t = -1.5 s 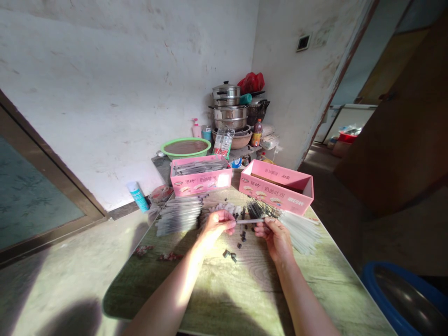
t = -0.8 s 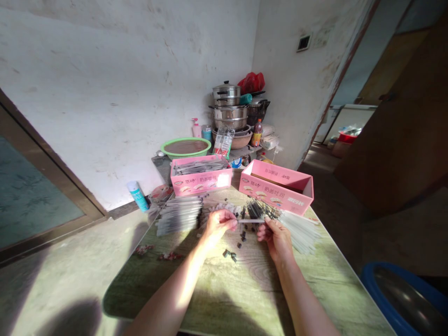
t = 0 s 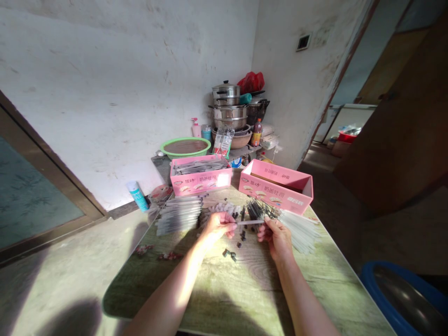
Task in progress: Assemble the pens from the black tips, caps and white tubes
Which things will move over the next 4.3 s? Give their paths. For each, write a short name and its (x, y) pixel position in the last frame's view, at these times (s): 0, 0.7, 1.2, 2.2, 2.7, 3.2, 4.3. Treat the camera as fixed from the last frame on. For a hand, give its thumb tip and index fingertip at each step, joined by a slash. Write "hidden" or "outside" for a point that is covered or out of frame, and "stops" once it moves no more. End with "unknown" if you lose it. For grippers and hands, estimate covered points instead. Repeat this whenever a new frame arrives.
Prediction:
white pen tube: (250, 222) (251, 222) (251, 222) (258, 235) (256, 231) (258, 233) (240, 227)
left hand: (241, 225)/(234, 224) (240, 222)/(233, 229) (239, 219)/(235, 221) (223, 216)/(229, 211) (227, 220)/(233, 218) (223, 224)/(229, 221) (235, 221)/(231, 214)
right hand: (265, 217)/(267, 227) (265, 217)/(267, 227) (266, 216)/(268, 227) (261, 218)/(261, 224) (255, 220)/(250, 226) (254, 222)/(250, 224) (243, 233)/(239, 233)

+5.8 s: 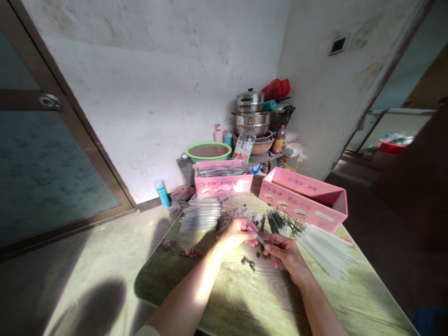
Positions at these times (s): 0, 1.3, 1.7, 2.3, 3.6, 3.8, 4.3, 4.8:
white pen tube: hidden hidden hidden hidden hidden (280, 246) (278, 242) (296, 232)
right hand: (263, 245)/(260, 242) (277, 232)/(274, 240) (294, 229)/(292, 236) (311, 242)/(310, 244) unknown

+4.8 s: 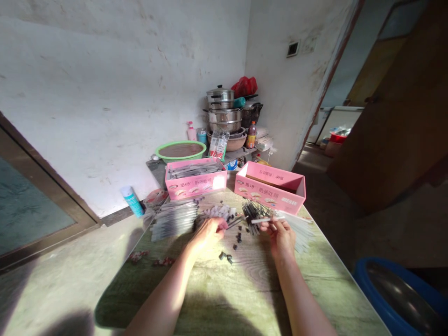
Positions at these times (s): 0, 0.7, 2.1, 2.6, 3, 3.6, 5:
white pen tube: (267, 219) (267, 219) (261, 223) (256, 222) stops
left hand: (222, 231)/(228, 230) (225, 232)/(230, 232) (223, 225)/(224, 226) (239, 230)/(230, 229) (241, 232)/(235, 229) (242, 232)/(235, 229) (238, 223)/(235, 235)
right hand: (271, 217)/(275, 222) (273, 217)/(277, 223) (266, 219)/(269, 221) (261, 219)/(263, 222) (259, 219)/(260, 222) stops

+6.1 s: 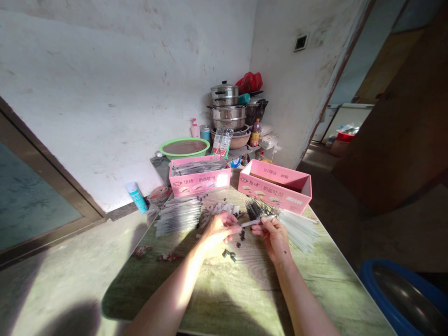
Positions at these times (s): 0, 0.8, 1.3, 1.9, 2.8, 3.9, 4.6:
white pen tube: (255, 222) (260, 231) (256, 231) (252, 228) (238, 233) (185, 202) hidden
right hand: (261, 218)/(263, 223) (265, 217)/(263, 220) (255, 219)/(250, 224) (250, 224)/(247, 228) (242, 237)/(239, 242) (245, 227)/(246, 232) (268, 217)/(265, 224)

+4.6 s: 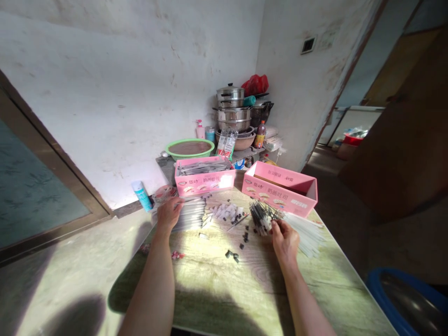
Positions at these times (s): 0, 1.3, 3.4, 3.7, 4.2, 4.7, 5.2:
left hand: (181, 204)/(184, 202) (232, 229)/(232, 230) unknown

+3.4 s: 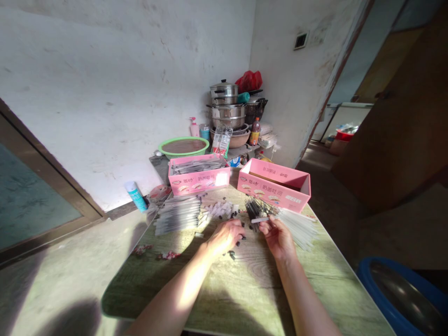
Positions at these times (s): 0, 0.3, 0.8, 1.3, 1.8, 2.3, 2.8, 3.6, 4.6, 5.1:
white pen tube: (262, 219) (262, 220) (257, 220) (256, 221) (256, 220) (256, 220) (256, 220) (255, 222) (243, 227) (238, 231)
right hand: (268, 216)/(271, 218) (267, 216)/(270, 219) (262, 218)/(264, 219) (260, 218)/(262, 219) (260, 218)/(261, 219) (260, 218)/(261, 220) (260, 218)/(261, 220) (260, 218)/(262, 221) (243, 228)/(244, 235) (240, 234)/(242, 244)

